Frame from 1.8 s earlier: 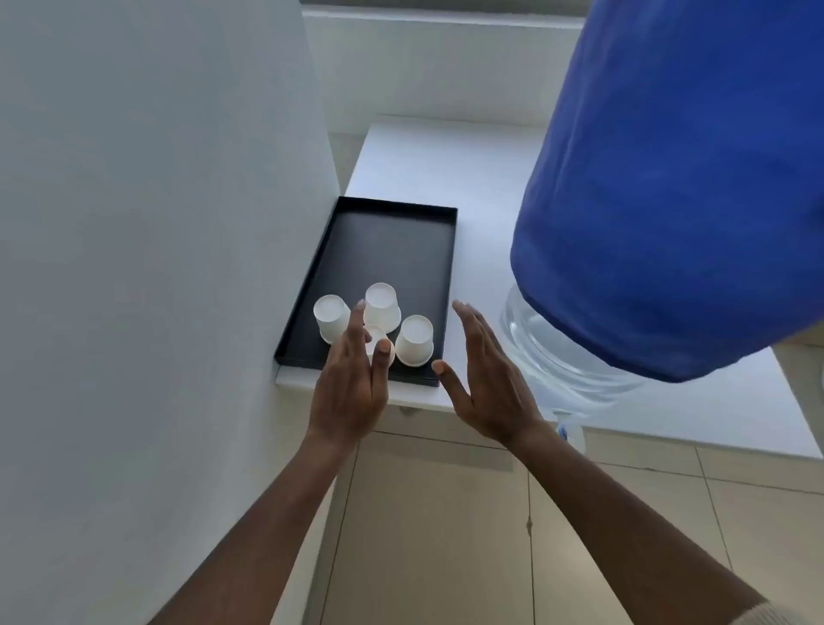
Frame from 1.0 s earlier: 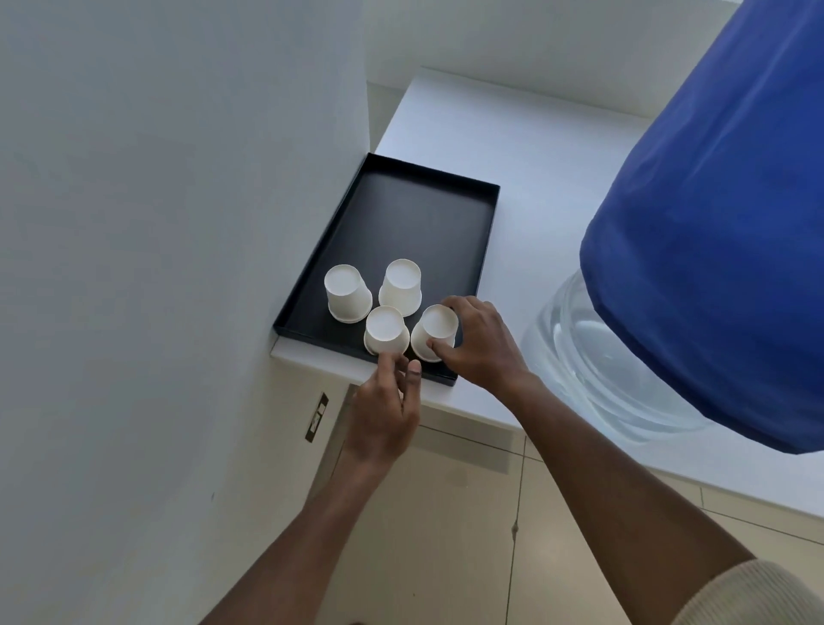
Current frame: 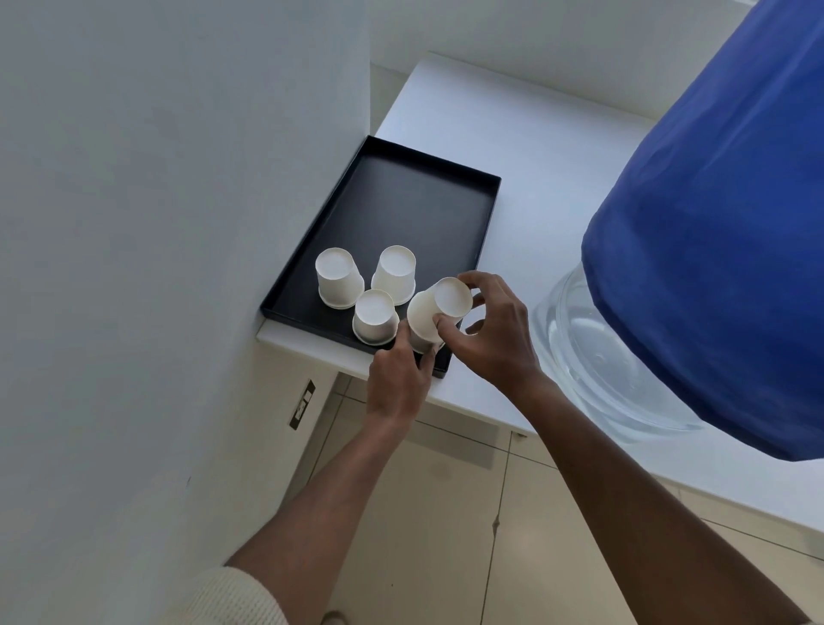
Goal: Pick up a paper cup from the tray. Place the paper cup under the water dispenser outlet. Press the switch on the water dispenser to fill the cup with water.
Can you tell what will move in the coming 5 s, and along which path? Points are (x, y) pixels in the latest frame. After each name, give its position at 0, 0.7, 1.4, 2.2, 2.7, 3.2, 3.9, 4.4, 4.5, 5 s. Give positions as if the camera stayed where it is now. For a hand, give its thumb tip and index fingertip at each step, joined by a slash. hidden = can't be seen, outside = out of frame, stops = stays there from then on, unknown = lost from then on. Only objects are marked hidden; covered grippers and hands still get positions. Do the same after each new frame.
white paper cup: (439, 309) (500, 372) (585, 525) (573, 548) (554, 517) (565, 483) (583, 483) stops
left hand: (434, 342)/(408, 317) (418, 356)/(452, 390) (576, 517)/(559, 500) (595, 589)/(562, 511) (570, 550)/(548, 492) (569, 509)/(535, 471) (591, 493)/(593, 465) (614, 465)/(598, 472) stops
right hand: (439, 319)/(460, 283) (504, 400)/(557, 342) (567, 571)/(617, 531) (543, 567)/(583, 517) (524, 521)/(563, 491) (534, 481)/(576, 466) (548, 478)/(584, 458) (540, 479)/(584, 463) stops

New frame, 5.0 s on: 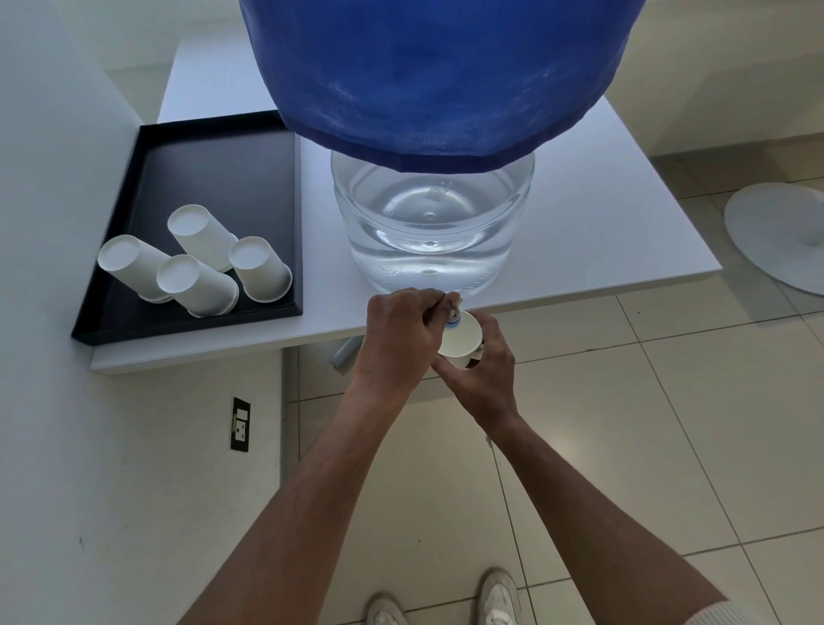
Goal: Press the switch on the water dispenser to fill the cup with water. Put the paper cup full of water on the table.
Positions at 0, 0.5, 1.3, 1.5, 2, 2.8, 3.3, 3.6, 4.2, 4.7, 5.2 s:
white paper cup: (461, 338) (460, 339) (460, 341) (459, 340) (459, 337) (466, 338) (467, 339) (469, 340) (476, 346) (543, 328) (622, 248)
left hand: (452, 293)/(448, 311) (451, 293)/(448, 311) (451, 293)/(448, 309) (454, 292)/(454, 302) (453, 293)/(451, 301) (461, 310)/(459, 317) (456, 334)/(449, 335) (456, 335)/(450, 335) (438, 317)/(442, 341) (493, 359)/(502, 371) (571, 271)/(585, 279)
right hand: (424, 350)/(459, 317) (423, 350)/(458, 316) (423, 352)/(457, 317) (425, 351)/(458, 318) (424, 348)/(456, 318) (435, 352)/(458, 314) (438, 349)/(463, 318) (440, 351)/(466, 319) (448, 357)/(482, 325) (512, 340)/(550, 304) (587, 267)/(629, 221)

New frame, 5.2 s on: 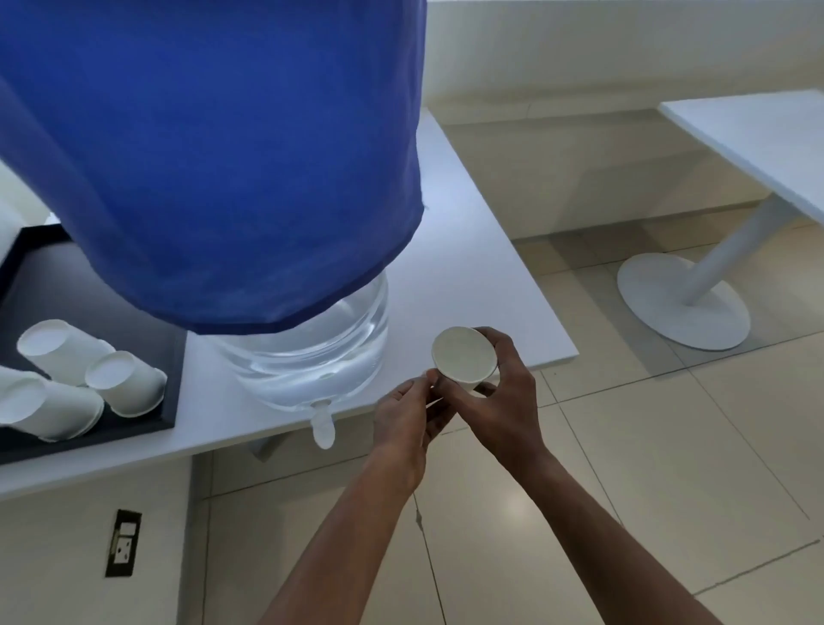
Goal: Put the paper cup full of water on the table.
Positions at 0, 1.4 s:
white paper cup: (463, 357) (467, 319)
left hand: (432, 373)/(446, 379) (443, 355)/(448, 334)
right hand: (435, 375)/(468, 332) (446, 337)/(476, 311)

